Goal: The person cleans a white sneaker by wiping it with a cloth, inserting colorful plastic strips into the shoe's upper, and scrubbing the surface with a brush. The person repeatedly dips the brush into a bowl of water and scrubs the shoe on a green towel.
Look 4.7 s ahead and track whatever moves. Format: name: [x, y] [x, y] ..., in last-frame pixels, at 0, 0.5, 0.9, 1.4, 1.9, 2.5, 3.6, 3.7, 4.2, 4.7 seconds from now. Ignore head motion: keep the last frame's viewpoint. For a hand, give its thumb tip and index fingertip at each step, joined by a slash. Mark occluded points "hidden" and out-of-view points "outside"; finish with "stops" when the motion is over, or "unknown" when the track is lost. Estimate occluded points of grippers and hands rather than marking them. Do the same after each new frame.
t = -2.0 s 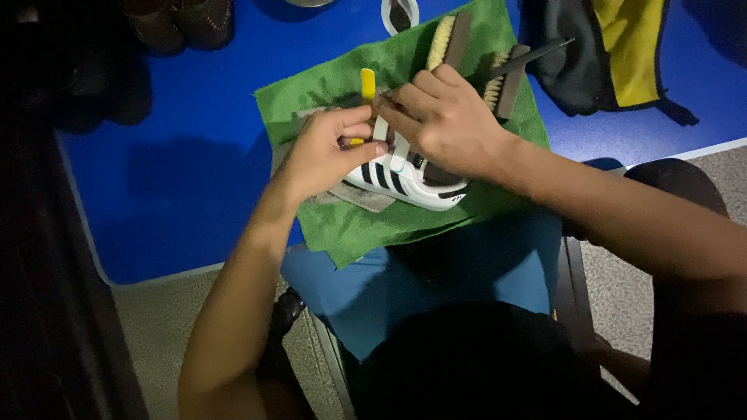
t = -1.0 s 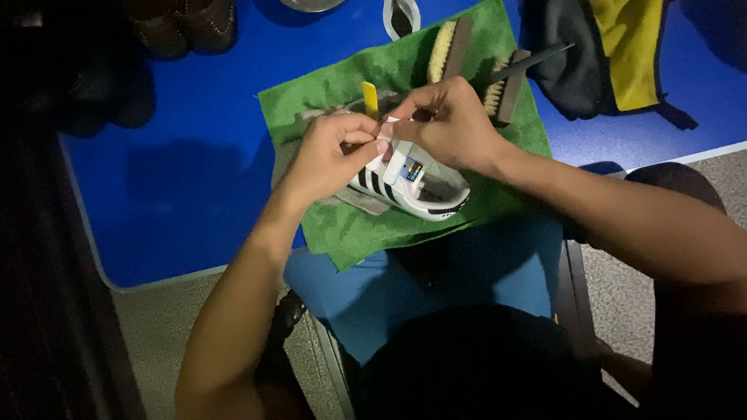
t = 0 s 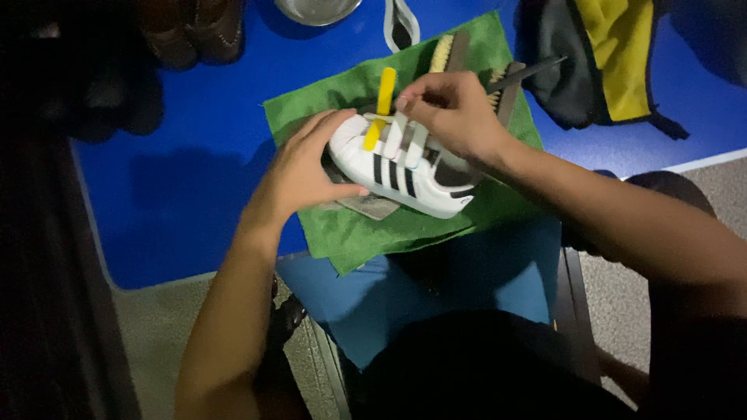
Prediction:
white sneaker with black stripes: [399, 163] [411, 169] [407, 175] [407, 175] [408, 171] [406, 178] [411, 169] stops
left hand: [361, 194]/[354, 111] [369, 201]/[378, 131] [385, 148]/[378, 138] [369, 168]/[365, 160] [367, 143]/[361, 142] [377, 129]/[374, 134] [396, 188]/[383, 138] [398, 186]/[379, 139] [398, 187]/[380, 132] [397, 191]/[384, 128]
right hand: [399, 101]/[401, 108] [406, 136]/[401, 95] [401, 137]/[412, 106] [405, 127]/[416, 114] [405, 127]/[401, 119] [395, 140]/[375, 116] [393, 134]/[379, 121] [393, 137]/[378, 123] [391, 144]/[381, 124] [390, 149]/[380, 124]

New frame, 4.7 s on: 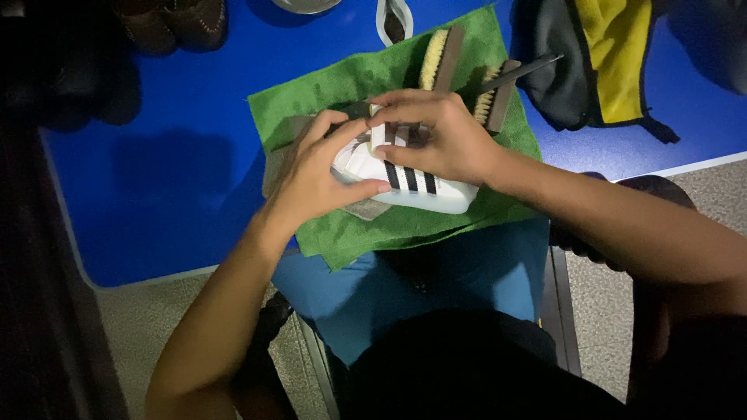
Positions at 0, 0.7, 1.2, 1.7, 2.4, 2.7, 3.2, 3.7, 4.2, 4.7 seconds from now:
white sneaker with black stripes: [403, 169] [396, 178] [396, 182] [404, 179] [384, 187] [383, 183] [377, 193] [413, 176] [425, 138] [424, 148]
left hand: [387, 191]/[374, 124] [373, 142]/[366, 142] [364, 142]/[365, 146] [357, 137]/[361, 149] [358, 151]/[353, 157] [391, 192]/[369, 165] [353, 184]/[340, 177] [354, 212]/[378, 180] [457, 239]/[446, 200] [374, 164]/[353, 155]
right hand: [380, 148]/[370, 121] [375, 172]/[370, 103] [371, 186]/[364, 122] [428, 154]/[394, 145] [406, 178]/[396, 142] [411, 177]/[412, 160] [395, 185]/[385, 182] [429, 102]/[440, 129] [463, 102]/[454, 116] [448, 126]/[441, 131]

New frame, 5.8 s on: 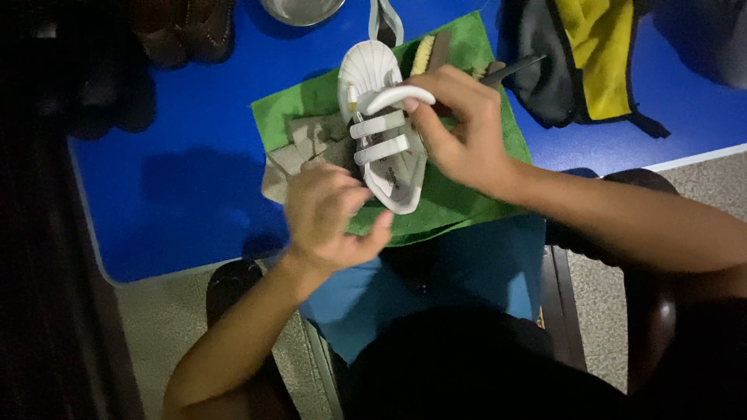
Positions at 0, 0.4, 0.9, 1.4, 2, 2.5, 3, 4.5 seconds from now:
white sneaker with black stripes: [381, 128] [390, 134] [402, 134] [397, 137] [359, 158] [393, 170] [398, 166] [357, 161]
left hand: [390, 212]/[370, 191] [417, 183]/[317, 99] [377, 157]/[382, 110] [398, 176]/[388, 108] [381, 162]/[348, 125] [407, 197]/[364, 117] [362, 150]/[329, 99] [319, 137]/[326, 134]
right hand: [407, 98]/[399, 97] [421, 89]/[411, 89] [426, 88]/[411, 83] [418, 91]/[404, 88] [396, 205]/[377, 194] [380, 167]/[366, 75] [382, 172]/[387, 49] [398, 189]/[366, 190]

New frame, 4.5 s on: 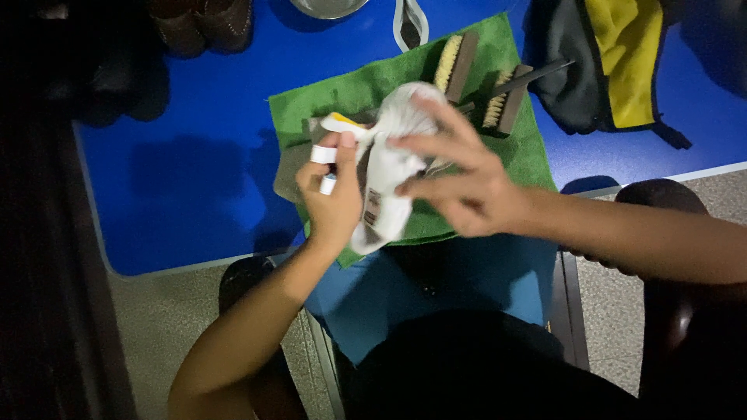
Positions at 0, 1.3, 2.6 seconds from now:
wooden brush with dense yellow bristles: [455, 65] [455, 65] outside
left hand: [346, 139]/[351, 136] [379, 140]/[371, 124] [398, 142]/[384, 132]
right hand: [437, 197]/[400, 196] [512, 39]/[509, 4] outside

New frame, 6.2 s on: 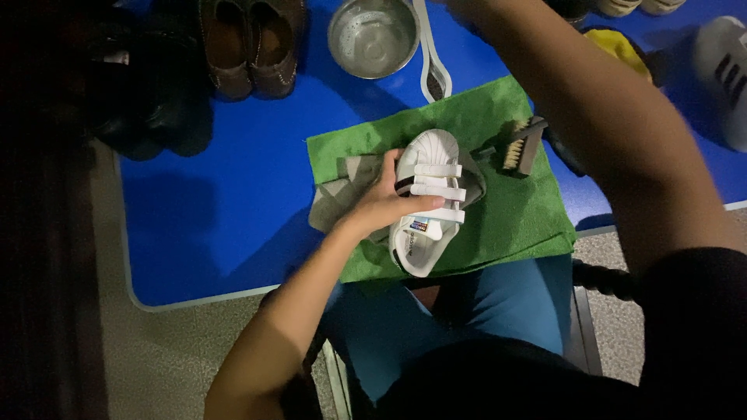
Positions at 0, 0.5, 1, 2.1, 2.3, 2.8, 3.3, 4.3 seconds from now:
white sneaker with black stripes: [427, 201] [426, 206] [427, 203] [457, 213] [462, 216] [454, 185] [456, 181] [427, 214]
wooden brush with dense yellow bristles: hidden hidden [427, 62] [497, 125] [499, 131] [502, 117] [501, 121] [486, 157]
left hand: [445, 206]/[409, 158] [435, 206]/[409, 160] [438, 208]/[415, 167] [414, 175]/[424, 152] [425, 174]/[429, 151] [420, 147]/[417, 118] [415, 153]/[421, 125] [431, 145]/[441, 154]

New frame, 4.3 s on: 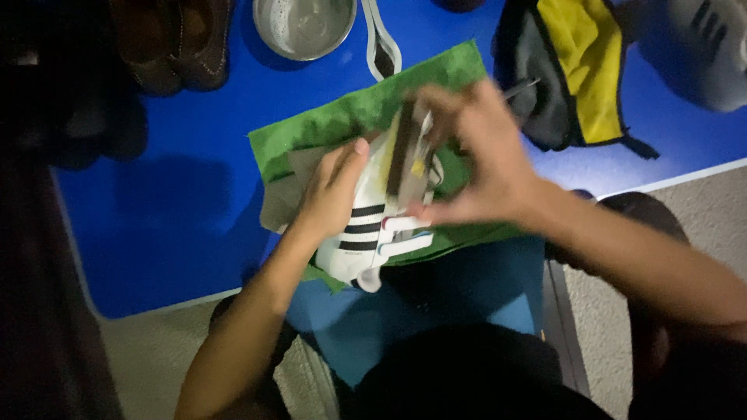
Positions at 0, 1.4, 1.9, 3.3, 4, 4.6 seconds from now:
white sneaker with black stripes: [368, 212] [373, 199] [375, 198] [382, 192] stops
wooden brush with dense yellow bristles: [409, 154] [401, 160] [409, 158] [431, 105] [423, 109] [423, 135]
left hand: [359, 140]/[381, 143] [353, 146]/[366, 121] [356, 153]/[371, 126] [358, 156]/[367, 124] [331, 141]/[339, 158] [322, 137]/[359, 139]
right hand: [412, 202]/[438, 116] [409, 202]/[453, 139] [414, 196]/[466, 139] [419, 167]/[477, 112] [421, 177]/[482, 125] [422, 170]/[483, 123]

